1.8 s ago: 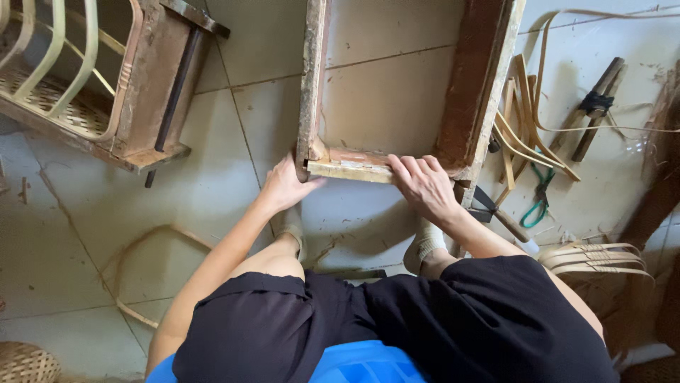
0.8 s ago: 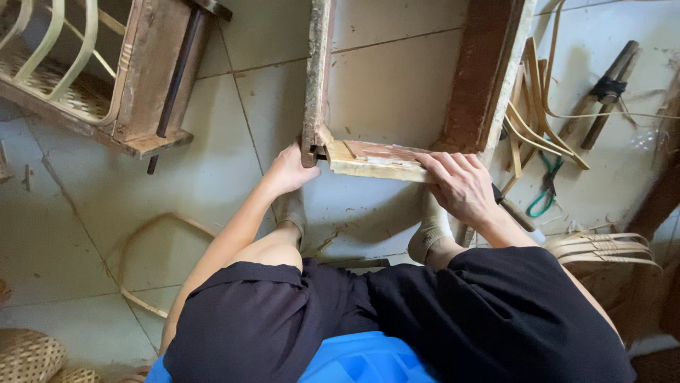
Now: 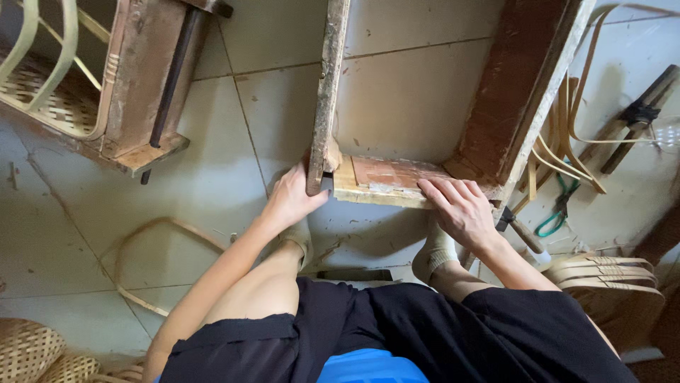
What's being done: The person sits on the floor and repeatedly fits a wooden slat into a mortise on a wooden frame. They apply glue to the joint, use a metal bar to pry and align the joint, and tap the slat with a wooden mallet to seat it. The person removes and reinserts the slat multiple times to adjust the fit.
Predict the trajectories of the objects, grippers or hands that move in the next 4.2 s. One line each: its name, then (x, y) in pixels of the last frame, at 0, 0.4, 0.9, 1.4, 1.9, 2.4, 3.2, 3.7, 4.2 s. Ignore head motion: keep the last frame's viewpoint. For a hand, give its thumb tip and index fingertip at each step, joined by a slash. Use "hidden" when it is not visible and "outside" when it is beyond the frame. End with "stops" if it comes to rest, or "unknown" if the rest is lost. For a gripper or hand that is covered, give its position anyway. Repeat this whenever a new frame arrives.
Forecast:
wooden box frame: (436, 85) (438, 87) (431, 89) (442, 92) (443, 93) (442, 93) (426, 100) (425, 97) (423, 83)
wooden slat board: (409, 185) (408, 185) (405, 183) (401, 181) (399, 183) (400, 180) (409, 188) (400, 184) (425, 202)
left hand: (327, 192)/(316, 151) (319, 200)/(317, 176) (310, 196)/(310, 191) (347, 195)/(319, 146) (344, 188)/(315, 158) (346, 191)/(313, 144) (332, 188)/(307, 157) (337, 195)/(313, 158) (325, 197)/(309, 157)
right hand: (433, 207)/(421, 180) (437, 203)/(420, 178) (435, 204)/(417, 179) (424, 195)/(417, 172) (422, 193)/(416, 173) (419, 191)/(411, 169) (426, 206)/(421, 177) (413, 193)/(410, 174) (441, 211)/(435, 186)

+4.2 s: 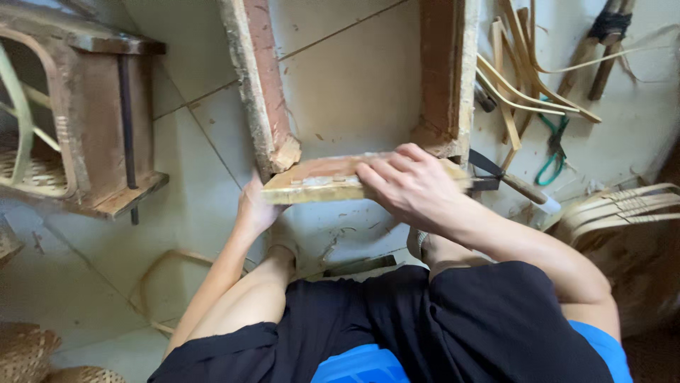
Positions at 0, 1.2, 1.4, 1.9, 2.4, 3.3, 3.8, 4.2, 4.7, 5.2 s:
wooden box frame: (356, 64) (361, 78) (364, 80) (363, 79) (362, 76) (354, 75) (349, 71) (342, 67) (315, 46) (322, 55)
wooden slat board: (363, 181) (366, 41) (373, 41) (399, 52) stops
left hand: (294, 199)/(269, 166) (298, 199)/(259, 155) (296, 200)/(254, 153) (287, 205)/(283, 179) (289, 202)/(280, 179) (282, 200)/(272, 189) (279, 201)/(270, 191) (278, 200)/(279, 171) (271, 202)/(271, 172) (276, 207)/(280, 169)
right hand: (376, 187)/(362, 164) (379, 49)/(373, 18) (379, 58)/(376, 25) (313, 186)/(305, 162) (308, 180)/(299, 168) (303, 180)/(289, 165) (308, 184)/(290, 166) (305, 183)/(287, 166) (340, 193)/(323, 159) (540, 219)/(551, 197)

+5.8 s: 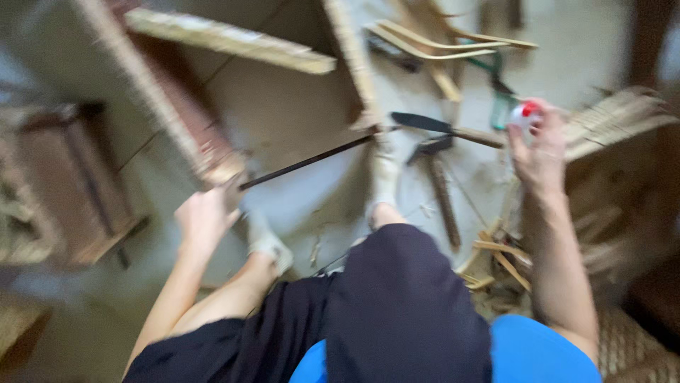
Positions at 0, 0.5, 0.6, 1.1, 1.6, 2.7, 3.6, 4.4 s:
wooden box frame: (244, 64) (262, 73) (261, 74) (263, 77) (264, 80) (264, 78) (226, 64) (220, 63)
glue bottle with red cap: (524, 117) (278, 183) (276, 170) (259, 165) (257, 166) (255, 164) (513, 39) (538, 70)
left hand: (236, 214)/(227, 189) (236, 215)/(223, 208) (236, 216)/(223, 208) (233, 215)/(223, 205) (233, 214)/(225, 199) (234, 213)/(222, 208) (235, 216)/(220, 202) (234, 218)/(226, 188)
right hand: (507, 126)/(528, 104) (295, 185)/(271, 168) (291, 172)/(272, 159) (275, 164)/(262, 157) (274, 167)/(261, 158) (271, 165)/(260, 156) (496, 50)/(522, 26) (492, 91)/(495, 86)

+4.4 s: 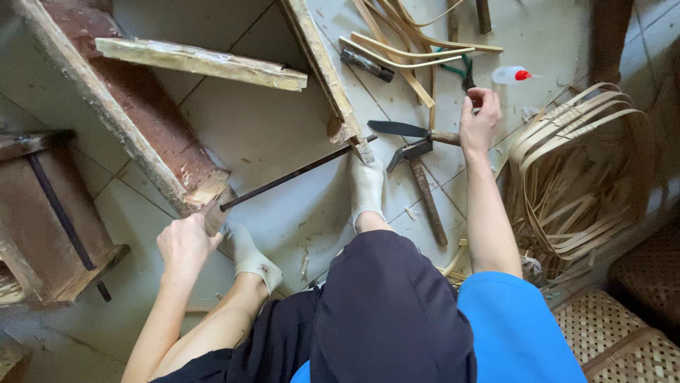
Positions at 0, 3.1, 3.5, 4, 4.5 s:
wooden box frame: (197, 83) (249, 97) stops
left hand: (220, 238)/(210, 208) (226, 232)/(212, 227) stops
right hand: (467, 97)/(470, 93) (327, 89)/(300, 80) (255, 181)/(244, 178) (248, 183)/(252, 182) (248, 185)/(248, 183)

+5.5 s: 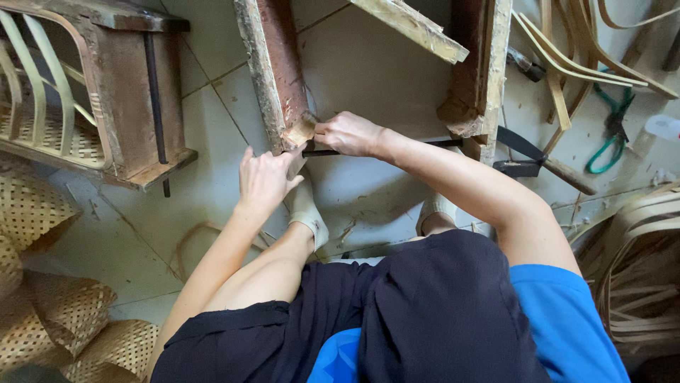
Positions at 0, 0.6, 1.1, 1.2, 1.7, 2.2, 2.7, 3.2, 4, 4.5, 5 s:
wooden box frame: (374, 48) (375, 41) (375, 50) (375, 52) (377, 54) (376, 54) (377, 50) (379, 48) (376, 42) (378, 37) (377, 31)
left hand: (300, 179)/(301, 146) (294, 169)/(295, 148) (294, 172)/(296, 149) (295, 171)/(296, 150) stops

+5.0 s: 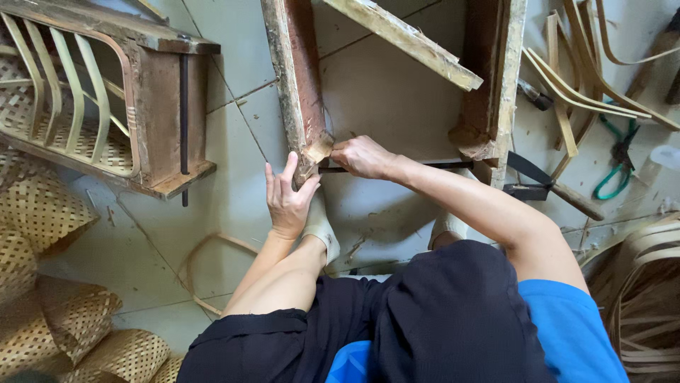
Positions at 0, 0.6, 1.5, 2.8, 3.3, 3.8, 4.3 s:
left hand: (316, 185)/(317, 175) (316, 185)/(317, 175) (316, 185)/(317, 175) (314, 183)/(315, 176) (329, 183)/(328, 164) (329, 177)/(327, 161) (327, 175)/(326, 164)
right hand: (341, 163)/(342, 161) (340, 164)/(341, 162) (339, 165)/(342, 162) (338, 164)/(341, 161) (338, 164)/(342, 160) (340, 165)/(341, 159) (367, 173)/(360, 170)

